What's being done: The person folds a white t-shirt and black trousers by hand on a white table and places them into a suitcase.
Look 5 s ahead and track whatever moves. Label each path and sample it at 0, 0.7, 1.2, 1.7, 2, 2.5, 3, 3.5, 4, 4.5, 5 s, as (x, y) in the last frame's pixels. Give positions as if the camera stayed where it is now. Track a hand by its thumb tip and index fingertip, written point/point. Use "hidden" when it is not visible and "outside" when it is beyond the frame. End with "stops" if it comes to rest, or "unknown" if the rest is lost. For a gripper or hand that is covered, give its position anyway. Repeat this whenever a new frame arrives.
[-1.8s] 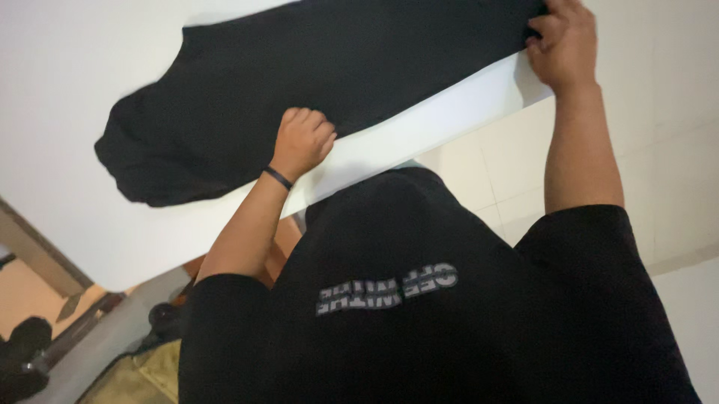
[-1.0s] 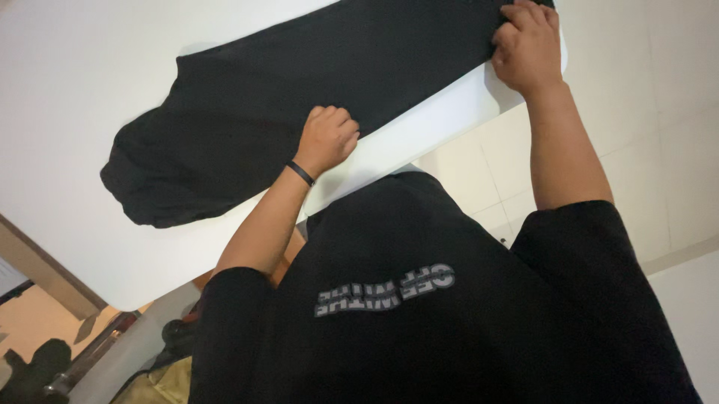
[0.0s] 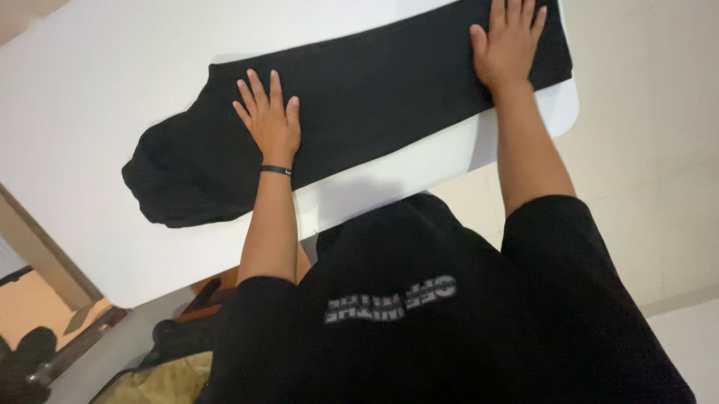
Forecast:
black trousers: (343, 103) (343, 103) (343, 103) (331, 88) (340, 99) (340, 99) (340, 99) (340, 99) (340, 99) (329, 105) (337, 104)
left hand: (296, 102)/(273, 75) (198, 176)/(170, 159) (190, 223)/(173, 210) (160, 203)/(154, 208) (146, 219)/(112, 222) (164, 190)/(148, 173) (272, 116)/(246, 85) (286, 112)/(262, 80) (387, 150)/(377, 109) (411, 152)/(409, 116) (312, 72)/(306, 52)
right hand: (473, 26)/outside (456, 26)/outside (265, 166)/(250, 131) (183, 217)/(165, 189) (177, 223)/(152, 186) (183, 217)/(160, 179) (290, 120)/(287, 79) (494, 26)/outside (528, 43)/outside (547, 24)/(566, 18) (532, 0)/outside

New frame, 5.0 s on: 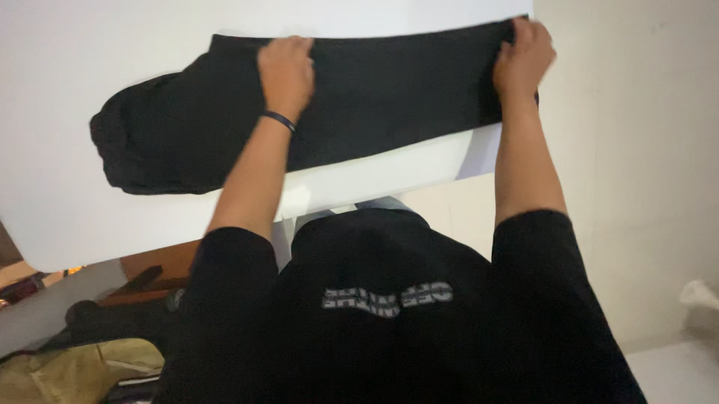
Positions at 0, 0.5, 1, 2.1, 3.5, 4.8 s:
black trousers: (326, 101) (321, 103) hidden (300, 106) (275, 112) (271, 112)
left hand: (313, 61)/(312, 40) (297, 52)/(297, 47) (347, 128)/(347, 98) (337, 168)/(333, 140) (317, 138)/(304, 142) (322, 146)/(291, 115)

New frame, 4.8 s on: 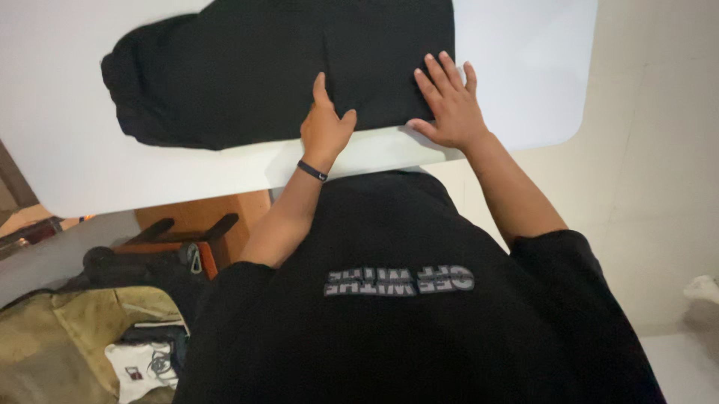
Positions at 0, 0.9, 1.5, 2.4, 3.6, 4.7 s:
black trousers: (292, 70) (287, 70) (287, 70) (302, 60) (254, 72) (254, 69)
left hand: (347, 111)/(316, 75) (372, 85)/(365, 44) (196, 107)/(172, 83) (321, 148)/(323, 116) (260, 106)/(246, 83) (248, 110)/(229, 83)
right hand: (410, 120)/(420, 71) (384, 60)/(402, 14) (305, 113)/(312, 63) (434, 76)/(447, 74) (306, 100)/(310, 65) (291, 106)/(292, 71)

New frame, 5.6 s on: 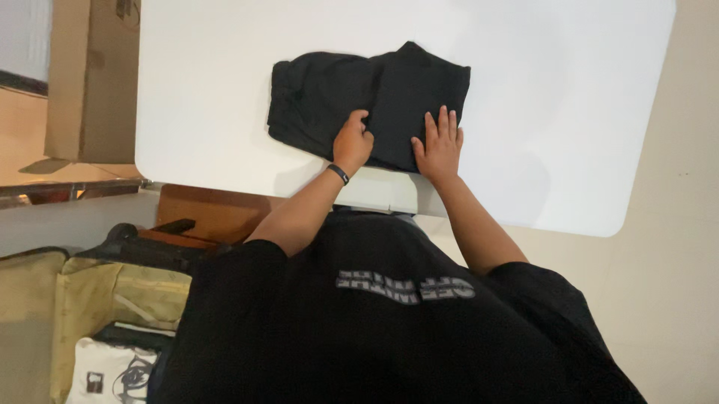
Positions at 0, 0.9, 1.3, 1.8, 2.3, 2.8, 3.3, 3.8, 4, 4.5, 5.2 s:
black trousers: (371, 109) (382, 112) (402, 107) (417, 122) (435, 141) (434, 144) (442, 132) stops
left hand: (366, 132)/(363, 113) (308, 147)/(286, 138) (339, 167)/(327, 157) (343, 172)/(341, 144) (411, 121)/(406, 115) (415, 106)/(412, 98) (431, 122)/(437, 109) (434, 134)/(447, 107) (432, 138)/(444, 110) (388, 159)/(392, 153) (446, 131)/(454, 99)
right hand: (414, 140)/(429, 114) (388, 128)/(406, 96) (378, 175)/(380, 133) (406, 192)/(401, 182) (475, 152)/(470, 143) (483, 144)/(481, 143) (475, 143)/(492, 122) (449, 142)/(476, 112) (448, 147)/(475, 116) (462, 194)/(469, 181) (457, 131)/(484, 103)

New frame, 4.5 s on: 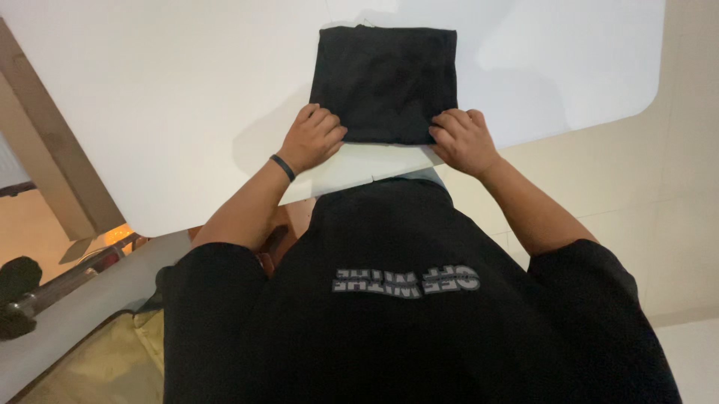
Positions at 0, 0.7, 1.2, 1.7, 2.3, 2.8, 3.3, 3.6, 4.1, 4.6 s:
black trousers: (384, 86) (387, 87) (387, 87) (387, 87) (386, 88) (365, 94) (373, 104) (378, 101) (368, 104) (376, 97)
left hand: (340, 141)/(341, 133) (389, 83)/(381, 44) (373, 71)/(355, 35) (373, 80)/(363, 42) (389, 65)/(374, 46) (309, 77)/(354, 71) (295, 89)/(341, 80) (321, 93)/(309, 82) (352, 111)/(333, 78) (324, 108)/(296, 96)
right hand: (434, 145)/(435, 130) (400, 79)/(416, 34) (415, 60)/(431, 20) (441, 58)/(466, 26) (422, 83)/(424, 69) (421, 72)/(424, 46) (438, 73)/(414, 67) (420, 81)/(420, 75) (374, 109)/(380, 68) (426, 84)/(440, 62)

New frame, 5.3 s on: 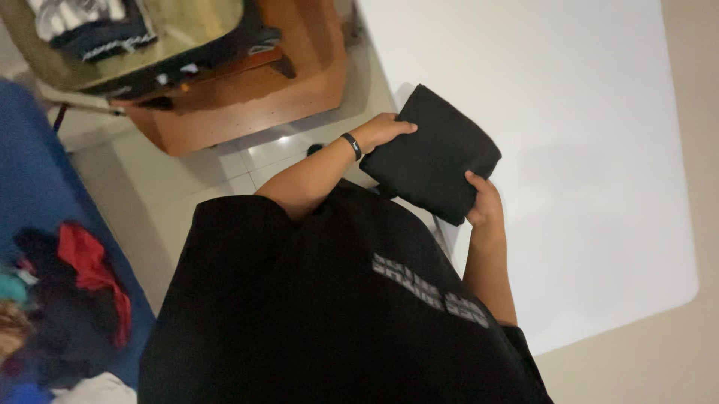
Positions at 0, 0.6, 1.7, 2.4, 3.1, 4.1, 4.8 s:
black trousers: (433, 154) (266, 129) (163, 17) stops
left hand: (413, 127)/(400, 126) (222, 130)/(238, 127) (127, 33)/(124, 36) (116, 4)/outside outside (142, 14)/outside (149, 78)/(135, 64)
right hand: (469, 172)/(462, 164) (303, 116)/(301, 109) outside outside outside (157, 3)/outside (176, 55)/(166, 47)

